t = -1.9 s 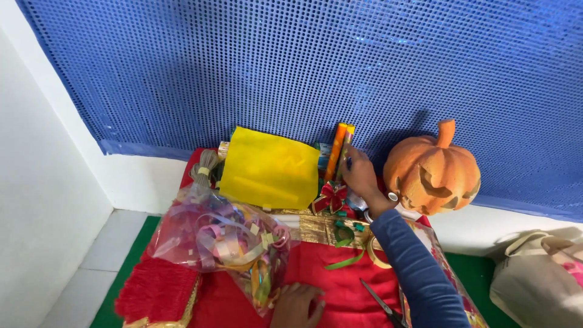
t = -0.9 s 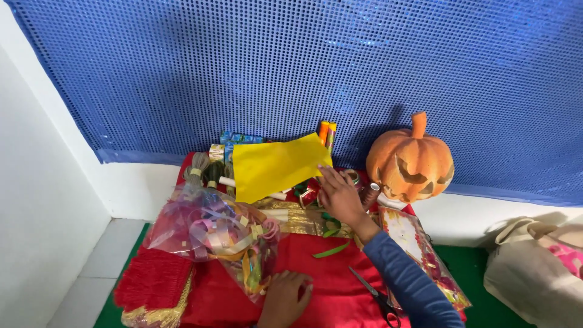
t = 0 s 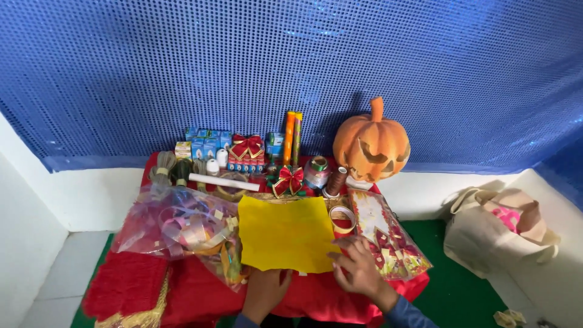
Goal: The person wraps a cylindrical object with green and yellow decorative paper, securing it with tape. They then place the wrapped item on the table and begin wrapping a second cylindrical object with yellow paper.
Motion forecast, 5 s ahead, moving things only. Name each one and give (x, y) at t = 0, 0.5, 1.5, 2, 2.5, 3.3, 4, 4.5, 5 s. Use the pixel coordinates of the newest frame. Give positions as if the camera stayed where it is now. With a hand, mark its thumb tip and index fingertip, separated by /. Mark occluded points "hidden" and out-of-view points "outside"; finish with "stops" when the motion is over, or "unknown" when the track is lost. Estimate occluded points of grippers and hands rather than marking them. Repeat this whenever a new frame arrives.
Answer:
white cylindrical candle: (224, 182) (219, 183) (296, 258) (304, 258) stops
left hand: (291, 270)/(291, 262) (290, 269)/(287, 245) (275, 274)/(272, 277) (263, 265)/(268, 263) (275, 268)/(281, 262) (245, 263)/(252, 259) (262, 264)/(270, 262) (266, 264)/(272, 264) (268, 263)/(273, 263)
right hand: (333, 261)/(330, 255) (244, 196)/(246, 176) (322, 263)/(317, 251) (325, 263)/(320, 251) (326, 264)/(321, 251) (329, 263)/(324, 248) (326, 262)/(323, 250) (326, 263)/(323, 251) (331, 266)/(324, 251)

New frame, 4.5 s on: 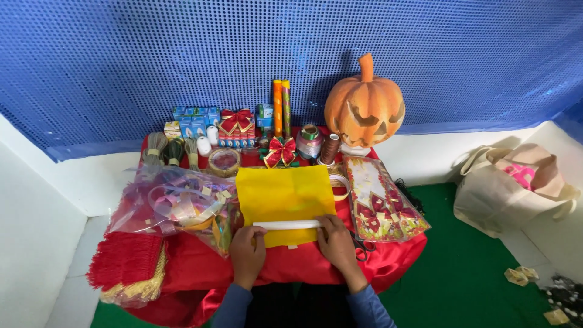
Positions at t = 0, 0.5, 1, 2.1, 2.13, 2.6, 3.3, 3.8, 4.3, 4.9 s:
left hand: (258, 232)/(264, 232) (259, 231)/(265, 231) (256, 232)/(260, 226) (229, 230)/(224, 217) (229, 230)/(224, 218) (246, 245)/(249, 228) (263, 248)/(245, 222) (256, 251)/(243, 221) (256, 251)/(245, 222) (256, 251)/(257, 229)
right hand: (318, 228)/(316, 217) (325, 232)/(317, 217) (325, 233)/(317, 216) (329, 232)/(321, 222) (329, 232)/(321, 223) (327, 230)/(315, 221) (343, 230)/(336, 218) (338, 230)/(332, 216) (338, 229)/(332, 216) (351, 229)/(353, 214)

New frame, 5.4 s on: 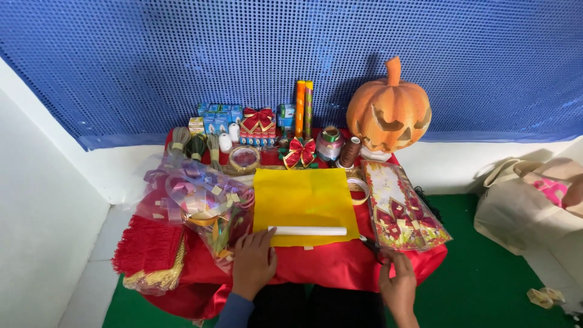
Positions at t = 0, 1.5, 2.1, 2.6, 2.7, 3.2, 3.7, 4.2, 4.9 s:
black-handled scissors: (376, 250) (368, 239) stops
left hand: (273, 249)/(275, 228) (269, 248)/(267, 221) stops
right hand: (388, 261)/(384, 252) (362, 262)/(362, 252) (362, 262)/(360, 250) (361, 251)/(362, 240) (360, 246)/(362, 237) (342, 230)/(341, 222) (351, 235)/(344, 221) stops

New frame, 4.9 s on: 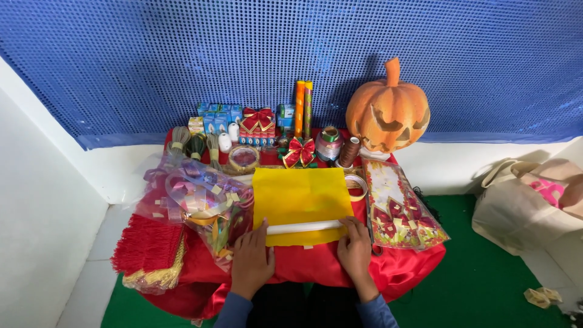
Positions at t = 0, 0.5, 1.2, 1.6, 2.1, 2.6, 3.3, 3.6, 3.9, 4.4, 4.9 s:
left hand: (271, 248)/(266, 220) (272, 249)/(271, 224) (271, 248)/(272, 225) (271, 248)/(273, 226) (271, 249)/(272, 227) (273, 247)/(272, 230) (285, 239)/(279, 224) (302, 235)/(297, 217) (307, 234)/(301, 227) stops
right hand: (348, 237)/(342, 220) (337, 245)/(334, 242) (324, 253)/(321, 244) (324, 251)/(320, 239) (324, 252)/(320, 232) (321, 250)/(319, 228) (322, 238)/(318, 230) (323, 239)/(318, 231) (324, 239)/(319, 232) stops

